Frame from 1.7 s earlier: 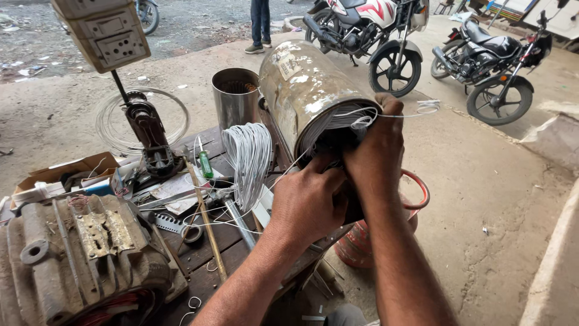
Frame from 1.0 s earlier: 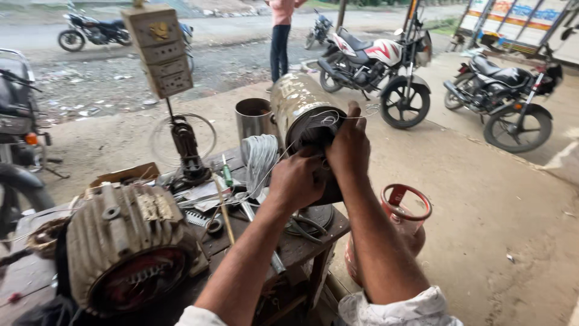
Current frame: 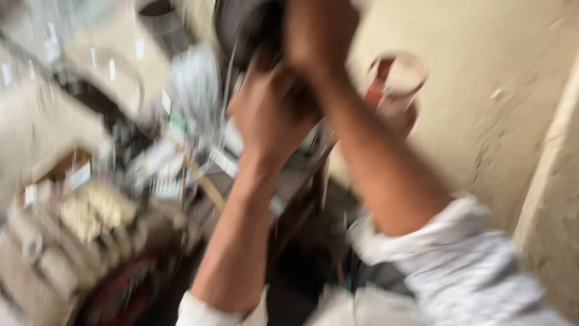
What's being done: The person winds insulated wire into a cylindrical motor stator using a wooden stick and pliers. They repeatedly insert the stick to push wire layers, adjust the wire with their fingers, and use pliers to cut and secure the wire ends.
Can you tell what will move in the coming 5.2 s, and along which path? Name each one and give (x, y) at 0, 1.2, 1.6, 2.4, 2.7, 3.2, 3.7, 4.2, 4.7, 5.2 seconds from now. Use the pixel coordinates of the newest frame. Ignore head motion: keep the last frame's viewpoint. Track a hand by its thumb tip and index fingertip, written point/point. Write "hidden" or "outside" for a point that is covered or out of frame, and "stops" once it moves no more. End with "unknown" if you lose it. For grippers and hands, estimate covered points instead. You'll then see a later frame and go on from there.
cylindrical motor stator with white windings: (253, 23) outside outside (229, 1) outside outside outside (247, 69) stops
left hand: (305, 90)/(300, 81) (283, 158)/(263, 121) (281, 167)/(251, 127) (253, 129)/(253, 117) (269, 98)/(256, 55) (260, 103)/(246, 65) (275, 103)/(255, 76) (228, 128)/(199, 104) (229, 209)/(211, 197) (241, 183)/(237, 171)
right hand: outside (299, 74)/(317, 37) (264, 24)/outside outside (300, 77)/(278, 22) (297, 70)/(281, 35) (292, 78)/(282, 39) (386, 111)/(392, 82) (388, 238)/(385, 227) (378, 252)/(372, 238)

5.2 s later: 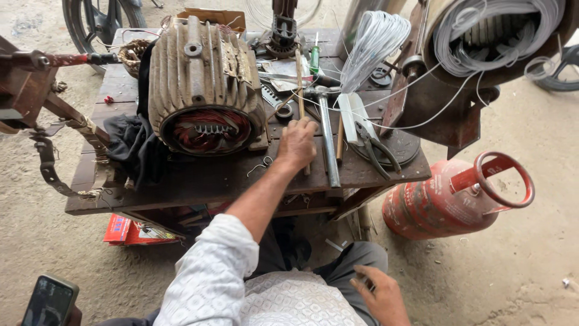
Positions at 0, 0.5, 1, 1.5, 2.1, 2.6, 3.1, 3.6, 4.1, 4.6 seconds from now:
thin wooden wedge strip: hidden hidden (316, 137) (396, 165) (467, 67) (457, 59) (460, 71) stops
cylindrical motor stator with white windings: (493, 32) (493, 32) (493, 32) (493, 32) (493, 32) outside outside outside outside outside
left hand: (308, 139)/(314, 129) (317, 118)/(325, 113) (323, 129)/(332, 121) (357, 137)/(349, 104) (408, 87)/(425, 56) (411, 85)/(443, 42) (418, 89)/(461, 37) (424, 97)/(471, 27) (431, 88)/(458, 46) (437, 90)/(455, 51)
right hand: (354, 282)/(358, 269) (356, 294)/(359, 279) (359, 259)/(364, 247) (404, 201)/(424, 177) (490, 77)/(498, 70) (469, 75)/(475, 57) (456, 88)/(470, 65) (450, 104)/(462, 78) (458, 98)/(467, 74) (462, 93)/(469, 75)

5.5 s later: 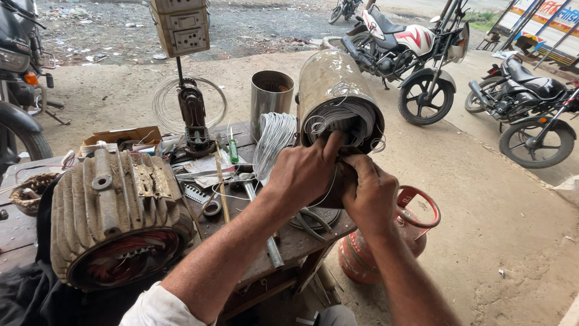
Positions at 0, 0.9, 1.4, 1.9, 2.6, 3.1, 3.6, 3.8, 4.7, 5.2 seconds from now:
left hand: (330, 157)/(334, 131) (314, 171)/(319, 141) (324, 176)/(333, 123) (317, 168)/(322, 132) (325, 161)/(333, 132) (314, 158)/(333, 127) (320, 158)/(327, 128) (328, 151)/(331, 128) (319, 141)/(325, 126) (318, 150)/(298, 101)
right hand: (351, 168)/(347, 154) (340, 175)/(340, 152) (338, 175)/(338, 158) (332, 164)/(334, 153) (335, 160)/(348, 140) (336, 157)/(346, 132) (353, 156)/(349, 134) (353, 160)/(347, 140) (335, 165)/(340, 147) (333, 166)/(330, 143)

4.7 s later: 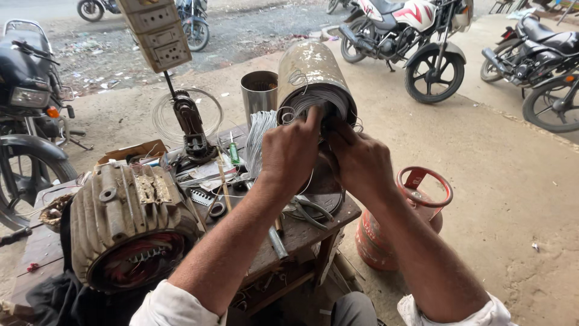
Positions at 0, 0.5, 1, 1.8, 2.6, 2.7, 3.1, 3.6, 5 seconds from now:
long wooden stick: (228, 204) (228, 204) (228, 204) (257, 232) (465, 285) (475, 277) (466, 234) (394, 243) (401, 231)
left hand: (308, 132)/(311, 117) (307, 142)/(277, 96) (251, 192)/(229, 167) (278, 265)/(271, 257) (307, 172)/(269, 128) (325, 167)/(281, 120) (346, 165)/(298, 123) (339, 164)/(296, 127) (315, 171)/(322, 170)
right hand: (325, 153)/(327, 135) (325, 155)/(320, 133) (337, 177)/(340, 149) (346, 292)/(342, 270) (502, 290)/(438, 237) (500, 276)/(457, 224) (444, 207)/(402, 173) (398, 239)/(367, 184) (369, 178)/(355, 175)

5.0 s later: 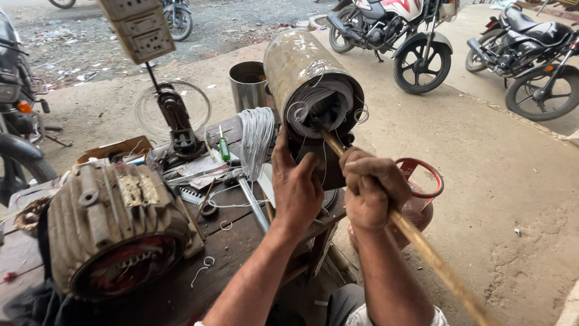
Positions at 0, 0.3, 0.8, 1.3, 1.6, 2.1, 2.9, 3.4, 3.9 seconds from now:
long wooden stick: (407, 230) (414, 239) (364, 196) (413, 221) (445, 203) (440, 175) (432, 200) (271, 221) (208, 187)
left hand: (310, 166)/(317, 165) (314, 166)/(318, 162) (306, 176)/(312, 177) (308, 169)/(311, 170) (310, 169)/(311, 167) (315, 170)/(315, 170) (301, 176)/(299, 143) (233, 192)/(227, 182) (230, 242)/(223, 230)
right hand: (368, 173)/(354, 171) (370, 173)/(357, 170) (350, 179)/(335, 173) (387, 183)/(374, 175) (384, 136)/(366, 131) (390, 135)/(372, 134) (389, 217)/(385, 211) (318, 245)/(310, 229) (267, 229)/(260, 220)

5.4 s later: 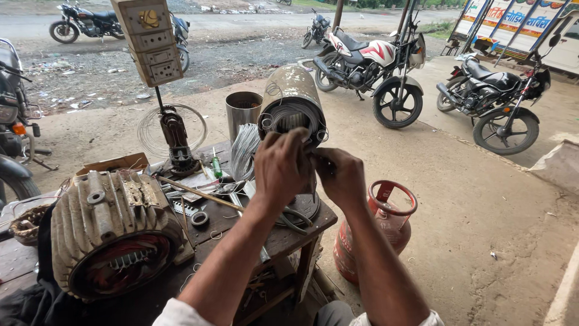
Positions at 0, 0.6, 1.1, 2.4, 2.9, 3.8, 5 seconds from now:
white insulated wire lead: (312, 163) (317, 176) (311, 156) (305, 179) (313, 185) (310, 153) (305, 151)
left hand: (306, 150)/(304, 132) (300, 150)/(300, 135) (301, 132)/(292, 123) (294, 159)/(295, 146) (305, 187)/(314, 161) (298, 167)/(293, 129) (292, 175)/(292, 129)
right hand: (316, 159)/(315, 152) (321, 165)/(322, 167) (314, 149)/(315, 146) (320, 207)/(321, 203) (343, 194)/(342, 190) (318, 158)/(319, 157) (307, 158)/(322, 156)

